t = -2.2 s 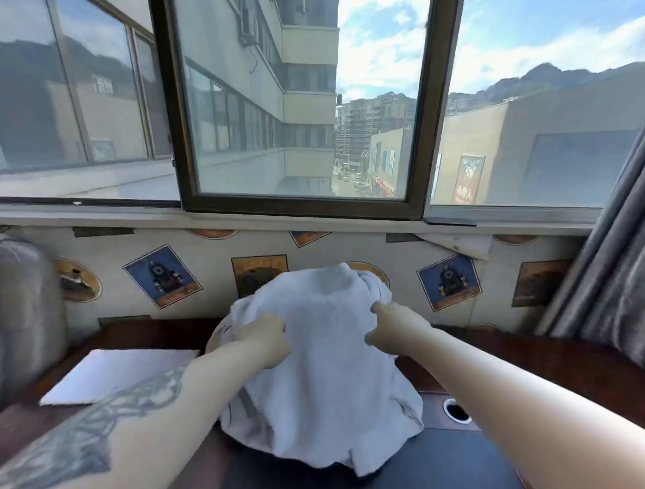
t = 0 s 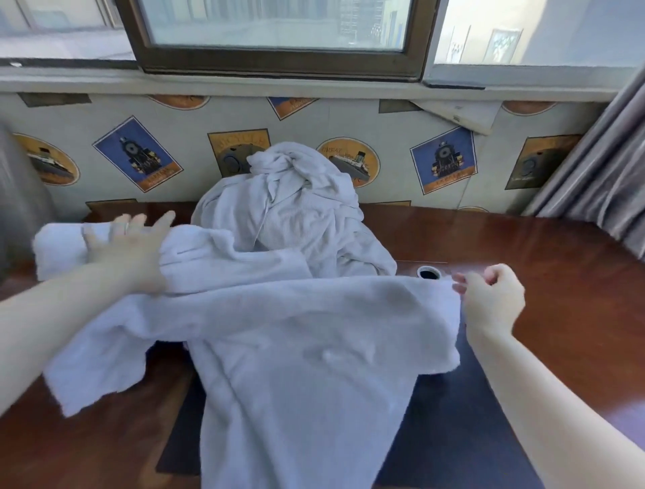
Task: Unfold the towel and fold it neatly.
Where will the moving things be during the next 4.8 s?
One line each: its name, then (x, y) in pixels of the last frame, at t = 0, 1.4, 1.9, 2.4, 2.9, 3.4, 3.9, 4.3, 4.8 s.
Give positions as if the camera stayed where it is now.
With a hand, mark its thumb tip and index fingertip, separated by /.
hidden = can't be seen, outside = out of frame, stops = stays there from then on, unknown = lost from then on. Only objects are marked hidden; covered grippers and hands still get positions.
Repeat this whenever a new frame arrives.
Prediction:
large white towel: (287, 348) (270, 348) (315, 364) (340, 385) (329, 392) (374, 365) (387, 370) (381, 354) (360, 349)
left hand: (167, 291)/(169, 220) (336, 442)/(342, 389) (356, 449)/(370, 421) (408, 397)/(399, 408) (378, 380)/(353, 353) (400, 386)/(389, 343) (391, 375)/(364, 325) (358, 393)/(337, 349) (234, 428)/(243, 414)
right hand: (475, 283)/(482, 285) (402, 456)/(387, 428) (392, 459)/(390, 426) (436, 394)/(424, 389) (404, 360)/(409, 338) (497, 272)/(505, 243) (438, 414)/(439, 372) (499, 372)/(506, 350) (339, 384)/(352, 362)

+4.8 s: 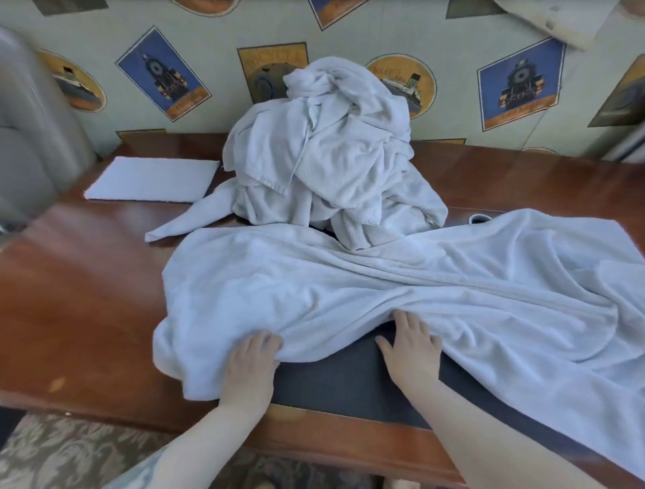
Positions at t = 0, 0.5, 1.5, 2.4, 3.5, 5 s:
large white towel: (403, 297) (388, 303) (364, 335) (337, 328) (261, 301) (202, 284)
left hand: (273, 361)/(281, 349) (250, 281)/(255, 284) (238, 486)/(254, 416) (239, 328)/(229, 331) (164, 263)/(173, 260) (147, 242)/(151, 237)
right hand: (378, 330)/(393, 309) (337, 331)/(339, 324) (341, 332)/(341, 353) (264, 340)/(273, 315) (206, 247)/(196, 247) (135, 162)/(130, 171)

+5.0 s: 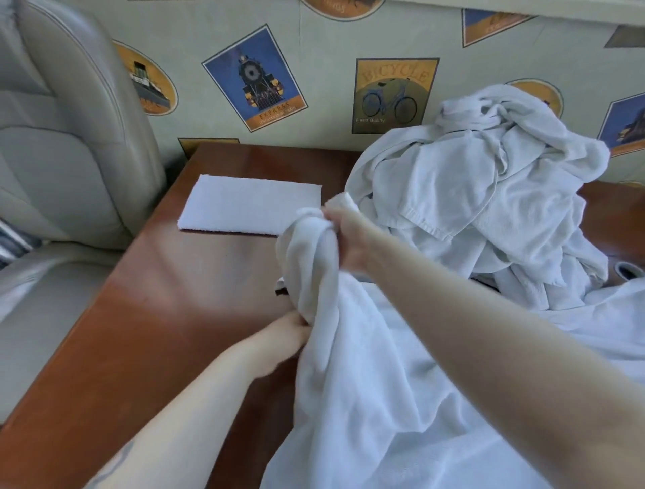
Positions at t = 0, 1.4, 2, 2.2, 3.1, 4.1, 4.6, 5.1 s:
large white towel: (443, 383) (459, 426) (303, 467) (296, 478) (473, 470) outside outside outside
left hand: (327, 311)/(330, 303) (257, 387)/(294, 391) (100, 415)/(133, 397) (69, 394)/(131, 397) (184, 250)/(222, 259) outside outside outside
right hand: (314, 210)/(303, 220) (255, 396)/(255, 393) (77, 486)/(96, 396) (92, 474)/(109, 394) (330, 432)/(311, 411) outside outside outside

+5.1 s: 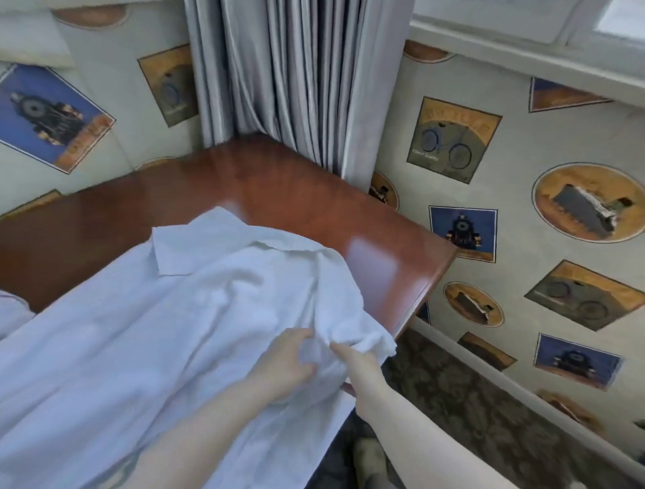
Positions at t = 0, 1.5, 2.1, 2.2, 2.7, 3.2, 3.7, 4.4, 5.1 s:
large white towel: (192, 348) (234, 365) (215, 406) (219, 410) (226, 419) outside outside outside outside
left hand: (315, 365)/(313, 331) (367, 387)/(371, 370) (340, 384)/(341, 371) (347, 371)/(343, 363) (321, 409)/(318, 383) (305, 443)/(291, 442) outside outside outside
right hand: (331, 343)/(336, 348) (386, 343)/(399, 346) (361, 311)/(368, 313) (366, 299)/(377, 301) (357, 221)/(371, 226) (138, 477)/(164, 452) outside outside outside

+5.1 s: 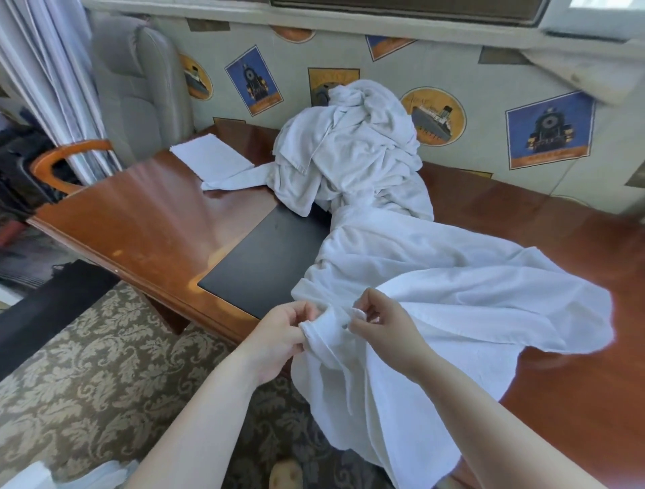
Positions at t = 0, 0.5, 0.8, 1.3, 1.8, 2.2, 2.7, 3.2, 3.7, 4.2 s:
large white towel: (428, 318) (438, 317) (445, 318) (448, 311) (444, 307) (441, 306) (440, 310) (432, 318) (426, 318) (420, 306)
left hand: (316, 337)/(307, 334) (315, 312)/(306, 318) (334, 308)/(303, 314) (354, 316)/(338, 320) (349, 295)/(350, 295) (369, 308)/(364, 300) (369, 308)/(371, 301) (394, 303)/(405, 276) (418, 270)/(424, 263) (450, 237)/(459, 231)
right hand: (354, 323)/(362, 323) (357, 309)/(372, 314) (336, 339)/(365, 335) (366, 324)/(384, 326) (349, 301)/(372, 307) (368, 304)/(360, 316) (362, 303)/(370, 297) (393, 286)/(402, 289) (392, 350)/(423, 305) (434, 415)/(433, 361)

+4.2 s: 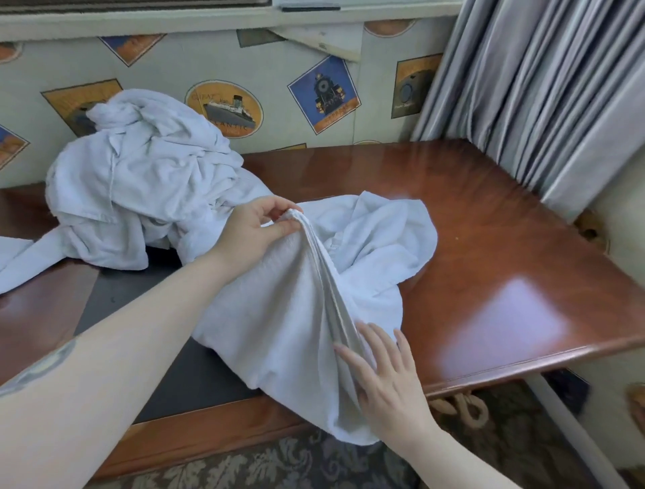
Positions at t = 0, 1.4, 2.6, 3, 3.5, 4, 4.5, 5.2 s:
large white towel: (307, 297) (315, 300) (313, 306) (316, 302) (305, 282) (323, 65) outside outside
left hand: (298, 222)/(301, 213) (293, 231)/(294, 224) (291, 206)/(292, 199) (276, 196)/(278, 193) (217, 199)/(229, 191) outside unknown
right hand: (368, 378)/(344, 336) (394, 391)/(388, 386) (401, 438)/(411, 433) (413, 415)/(439, 414) (451, 299)/(458, 295) outside unknown

